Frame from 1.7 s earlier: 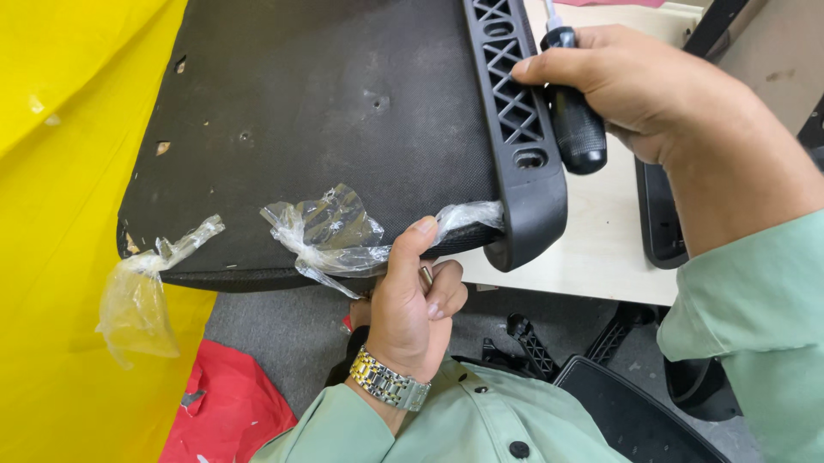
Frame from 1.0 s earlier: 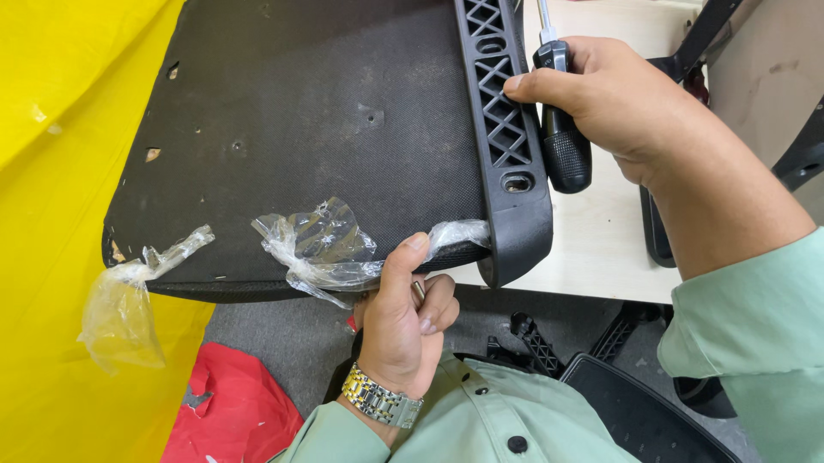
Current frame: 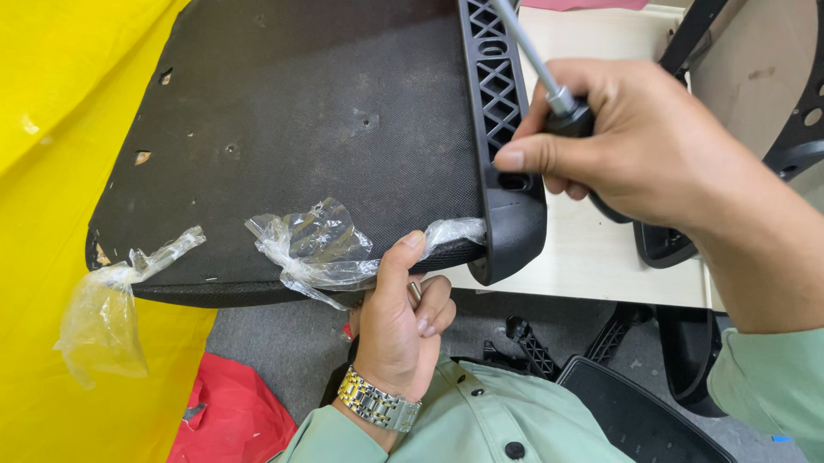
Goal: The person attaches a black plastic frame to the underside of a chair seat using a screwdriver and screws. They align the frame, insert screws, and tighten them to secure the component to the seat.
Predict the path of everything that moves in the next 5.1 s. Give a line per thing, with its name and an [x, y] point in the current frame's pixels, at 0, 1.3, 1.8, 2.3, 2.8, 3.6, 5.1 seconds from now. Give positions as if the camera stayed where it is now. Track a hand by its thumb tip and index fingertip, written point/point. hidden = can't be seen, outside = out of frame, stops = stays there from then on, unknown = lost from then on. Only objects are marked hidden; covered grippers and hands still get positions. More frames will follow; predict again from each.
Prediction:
black-handled screwdriver: [566, 113] [585, 133] [583, 140] [566, 142] [564, 158] [576, 159] [609, 47]
silver screw: hidden [525, 174] [525, 171] [514, 169] [514, 177] [514, 190] [519, 174]
right hand: [507, 152]/[526, 151] [537, 171]/[526, 149] [535, 176]/[539, 151] [533, 180]/[519, 153] [512, 176]/[514, 152] [526, 188]/[532, 177] [616, 57]/[585, 31]

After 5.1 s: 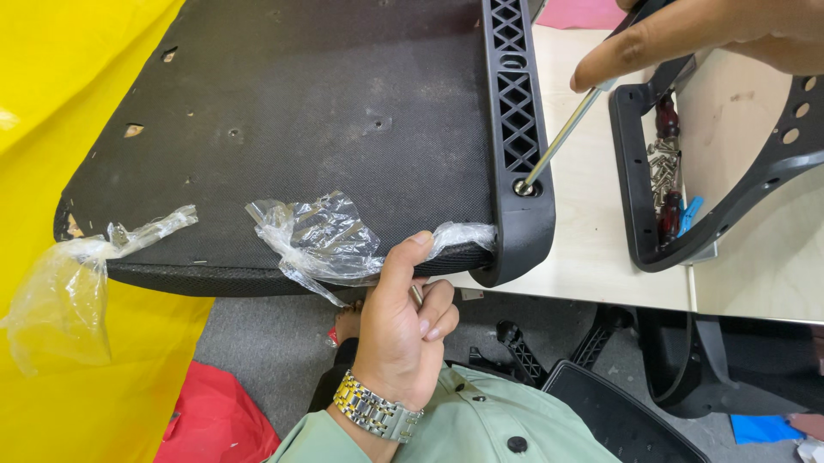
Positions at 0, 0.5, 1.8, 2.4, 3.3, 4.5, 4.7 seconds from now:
black chair seat: [306, 123] [302, 122] [297, 126] [304, 134] [314, 137] [302, 134] [294, 141]
black plastic armrest frame: [518, 123] [518, 123] [518, 123] [518, 123] [518, 123] [552, 189] [557, 183]
black-handled screwdriver: [615, 71] [617, 67] [541, 168] [550, 179] [575, 156] [601, 156] [611, 158]
silver screw: [523, 188] [521, 190] [533, 227] [541, 256] [556, 276] [571, 294] [573, 292]
right hand: [622, 80]/[593, 54] [616, 75]/[589, 60] [721, 68]/[719, 60] [675, 117]/[613, 107] [595, 99]/[600, 78] outside/[535, 16] outside

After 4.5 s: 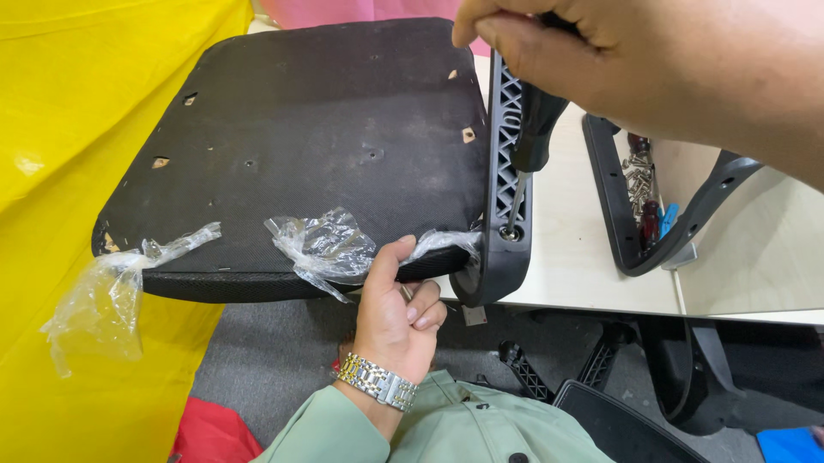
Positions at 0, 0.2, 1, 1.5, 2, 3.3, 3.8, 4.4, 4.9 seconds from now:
black chair seat: [312, 154] [305, 159] [317, 154] [320, 142] [322, 140] [321, 149] [312, 146] [317, 156] [324, 162]
black plastic armrest frame: [507, 177] [510, 172] [484, 151] [484, 151] [495, 130] [474, 148] [492, 139] [494, 144] [499, 141]
black-handled screwdriver: [532, 144] [539, 144] [585, 111] [643, 226] [570, 231] [566, 244] [595, 267] [589, 274] [600, 266]
silver screw: [510, 233] [508, 228] [503, 182] [509, 230] [513, 207] [494, 210] [490, 203] [494, 193] [489, 179]
left hand: [405, 241]/[411, 260] [403, 239]/[406, 262] [407, 256]/[412, 284] [408, 242]/[429, 262] [409, 241]/[412, 266] [417, 248]/[422, 270] [407, 240]/[413, 263] [406, 237]/[415, 263] [407, 238]/[423, 259]
right hand: [485, 33]/[475, 52] [518, 22]/[491, 35] [590, 32]/outside [571, 123]/[564, 154] [515, 183]/[517, 204] [500, 206]/[507, 180] [495, 204]/[507, 165] [504, 192]/[510, 128] [494, 171]/[492, 191]

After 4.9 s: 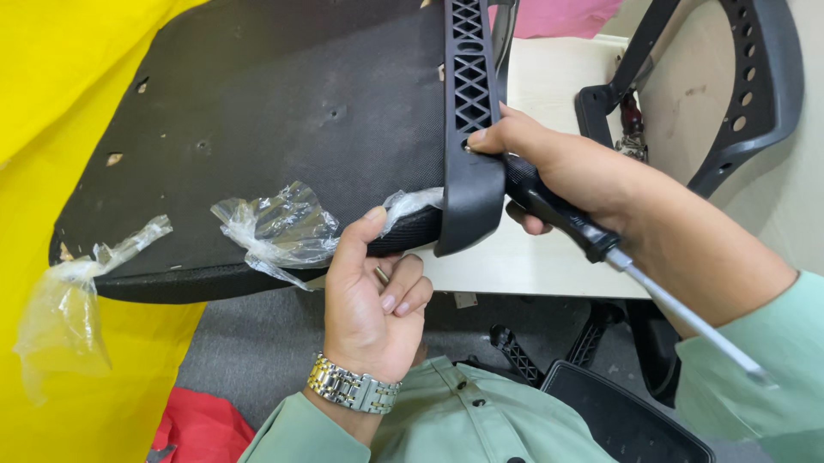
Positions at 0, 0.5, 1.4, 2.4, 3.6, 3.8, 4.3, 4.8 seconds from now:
black chair seat: [270, 129] [283, 129] [281, 123] [277, 130] [285, 124] [284, 117] [273, 113] [279, 113]
black plastic armrest frame: [471, 93] [482, 102] [475, 92] [477, 106] [454, 94] stops
black-handled screwdriver: [595, 240] [600, 221] [599, 216] [560, 236] [528, 205] [531, 208] [518, 216] [517, 214]
silver screw: [467, 145] [468, 155] [467, 145] [458, 166] [443, 162] [443, 161] [427, 170] [441, 162]
silver screw: [381, 275] [383, 276] hidden hidden [422, 263] [404, 269] hidden hidden
left hand: [374, 215]/[394, 239] [377, 213]/[396, 241] [459, 173]/[467, 206] [438, 179]/[446, 217] [380, 181]/[440, 226] [390, 186]/[426, 226] [395, 177]/[418, 226] [419, 179]/[422, 211]
right hand: [472, 135]/[473, 161] [476, 148]/[458, 112] [480, 137]/[488, 63] [462, 158]/[455, 130] [455, 123]/[457, 84] [460, 128]/[465, 58] [448, 137]/[492, 86] [448, 134]/[480, 86]

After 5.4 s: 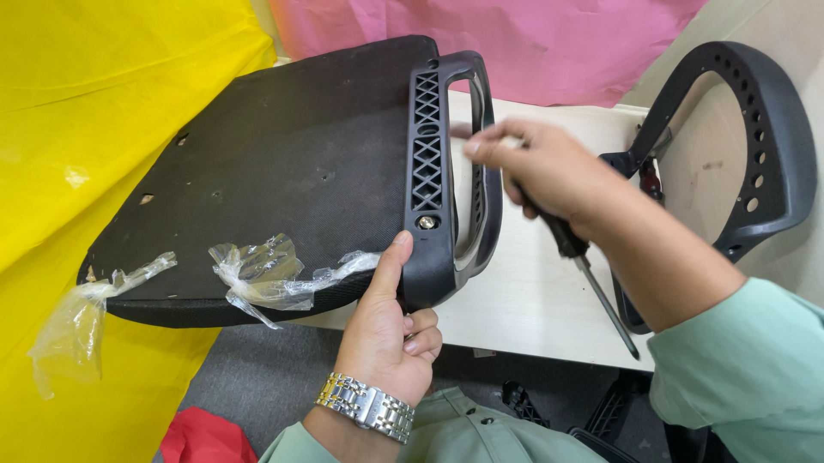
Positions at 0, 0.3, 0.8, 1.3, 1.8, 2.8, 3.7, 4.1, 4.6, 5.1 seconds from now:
black chair seat: [273, 184] [277, 192] [281, 192] [276, 188] [273, 195] [274, 195] [280, 199] [269, 196] [255, 196] [244, 195]
black plastic armrest frame: [427, 172] [430, 180] [428, 180] [426, 177] [428, 179] [428, 176] [433, 181] [432, 182] [413, 179] [409, 176]
black-handled screwdriver: [570, 243] [461, 99] [469, 111] [455, 133] [434, 112] [443, 117] [445, 129] [442, 122] [415, 119] [400, 121]
silver screw: [426, 223] [425, 227] [428, 230] [427, 231] [432, 233] [431, 231] [433, 243] [427, 241] [401, 243] [384, 239]
right hand: [470, 149]/[473, 155] outside [466, 0]/[459, 5] [450, 27]/[443, 41] [425, 60]/[371, 10] [398, 32]/[420, 1] [401, 25]/[426, 28] [410, 15]/[436, 18] [349, 36]/[379, 32] [344, 35]/[354, 44]

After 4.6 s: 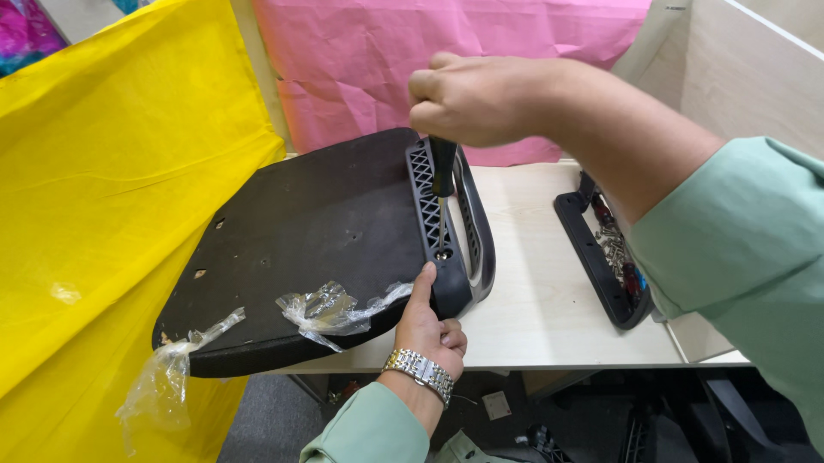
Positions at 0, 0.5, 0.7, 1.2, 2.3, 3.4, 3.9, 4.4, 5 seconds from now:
black-handled screwdriver: [443, 172] [437, 173] [438, 178] [443, 177] [427, 183] [428, 182] [431, 184] [428, 180] [424, 184]
right hand: [402, 129]/[413, 124] [404, 129]/[402, 133] [414, 131]/[445, 129] [417, 121]/[432, 121] [392, 145]/[389, 139] [403, 151]/[406, 138] [416, 148]/[415, 142] [403, 139]/[401, 141] [394, 144]/[388, 147]

